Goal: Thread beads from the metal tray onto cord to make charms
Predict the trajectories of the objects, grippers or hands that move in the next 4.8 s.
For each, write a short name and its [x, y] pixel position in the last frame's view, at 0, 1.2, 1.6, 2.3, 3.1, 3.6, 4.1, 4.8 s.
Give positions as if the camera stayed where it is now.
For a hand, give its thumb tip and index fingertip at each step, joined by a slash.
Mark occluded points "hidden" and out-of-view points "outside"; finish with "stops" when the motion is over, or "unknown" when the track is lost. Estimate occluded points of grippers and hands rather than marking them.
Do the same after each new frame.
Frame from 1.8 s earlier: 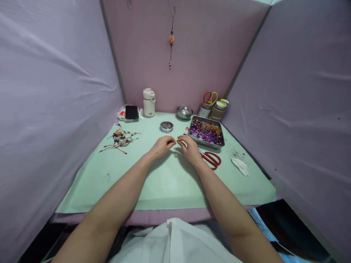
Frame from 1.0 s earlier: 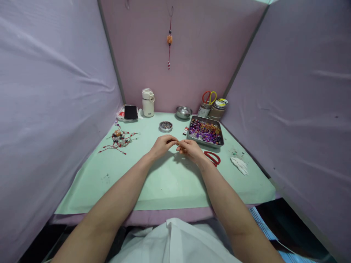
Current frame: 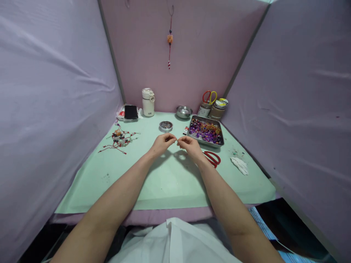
right hand: [178, 141]/[179, 142] [179, 141]/[179, 142] [178, 140]/[179, 142] [177, 142]/[178, 144] [180, 140]/[180, 142] [178, 143]/[177, 144] [184, 145]/[182, 144] [174, 145]/[170, 146]

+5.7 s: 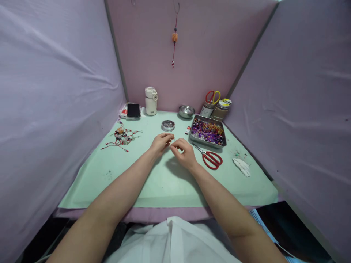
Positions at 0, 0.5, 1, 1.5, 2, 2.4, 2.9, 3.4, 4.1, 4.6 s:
thin tan cord with a red bead: [172, 143] [175, 143] [177, 143] [179, 142] [183, 140] [184, 140] [183, 142] [182, 143] [180, 140] [179, 138]
left hand: [175, 135]/[173, 136] [177, 137]/[176, 136] [178, 138]/[178, 138] [180, 140]/[181, 141] [183, 143]/[182, 144] [183, 143]/[183, 144] [182, 141]/[182, 139] [182, 142]/[181, 140] [181, 140]/[181, 138] [179, 138]/[178, 136]
right hand: [172, 147]/[171, 150] [177, 144]/[178, 148] [178, 139]/[179, 144] [181, 138]/[180, 139] [191, 132]/[192, 132] [193, 131]/[193, 132] [185, 138]/[186, 136] [184, 136]/[183, 137] [180, 140]/[181, 140] [182, 139]/[182, 141]

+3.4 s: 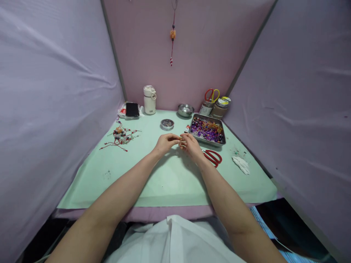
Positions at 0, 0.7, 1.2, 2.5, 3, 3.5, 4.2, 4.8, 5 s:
left hand: [181, 141]/[181, 139] [180, 139]/[180, 137] [178, 136]/[177, 135] [177, 139]/[178, 138] [176, 137]/[176, 137] [177, 137]/[178, 138] [179, 140]/[178, 141] [174, 136]/[171, 137] [175, 135]/[172, 138]
right hand: [183, 135]/[182, 135] [180, 139]/[180, 139] [181, 137]/[182, 140] [181, 139]/[181, 141] [187, 136]/[186, 138] [187, 136]/[186, 137] [187, 137]/[186, 138] [179, 142]/[181, 138] [180, 142]/[180, 140]

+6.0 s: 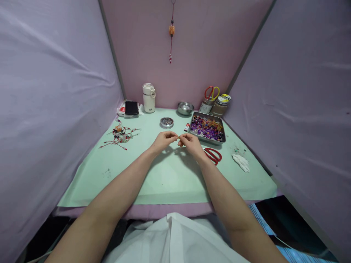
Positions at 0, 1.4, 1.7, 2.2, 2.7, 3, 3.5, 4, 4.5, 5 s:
thin tan cord with a red bead: [179, 137] [179, 137] [178, 137] [181, 137] [180, 139] [176, 142] [173, 141] [169, 144] [168, 143] [174, 139]
right hand: [179, 136]/[179, 139] [180, 136]/[180, 137] [180, 136]/[180, 138] [181, 135]/[181, 137] [181, 138]/[181, 140] [182, 137]/[181, 135] [179, 142]/[170, 142] [171, 146]/[168, 147] [170, 145]/[170, 146] [176, 141]/[177, 144]

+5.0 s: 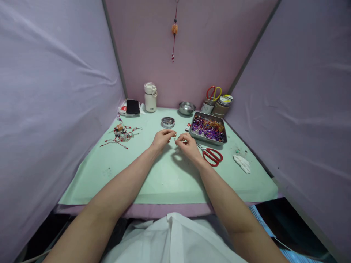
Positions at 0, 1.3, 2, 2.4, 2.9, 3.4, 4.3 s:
thin tan cord with a red bead: [175, 139] [180, 140] [182, 142] [182, 143] [181, 142] [182, 138] [178, 137]
left hand: [176, 133]/[176, 133] [180, 137]/[181, 137] [182, 142]/[183, 142] [182, 139]/[182, 140] [181, 137]/[181, 136] [182, 139]/[182, 136] [178, 134]/[178, 134]
right hand: [177, 141]/[179, 144] [180, 135]/[181, 139] [190, 130]/[192, 130] [190, 130]/[194, 132] [186, 134]/[188, 133] [184, 133]/[183, 135] [181, 137]/[182, 139]

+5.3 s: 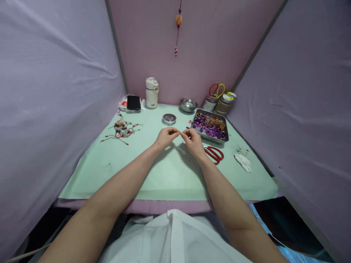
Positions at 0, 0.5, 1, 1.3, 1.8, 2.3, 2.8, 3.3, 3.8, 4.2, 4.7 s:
left hand: [181, 133]/[181, 134] [178, 132]/[178, 133] [177, 128]/[177, 131] [176, 128]/[176, 129] [168, 124]/[171, 126] [165, 123]/[167, 126] [165, 124]/[165, 128] [162, 125]/[162, 128] [160, 140]/[161, 139] [177, 133]/[179, 130] [181, 133]/[181, 135]
right hand: [183, 133]/[183, 135] [185, 133]/[186, 135] [185, 131]/[187, 133] [186, 131]/[187, 133] [186, 133]/[185, 136] [194, 131]/[191, 133] [200, 129]/[198, 131] [199, 129]/[198, 132] [197, 132]/[195, 134] [186, 132]/[186, 136] [184, 134]/[184, 136]

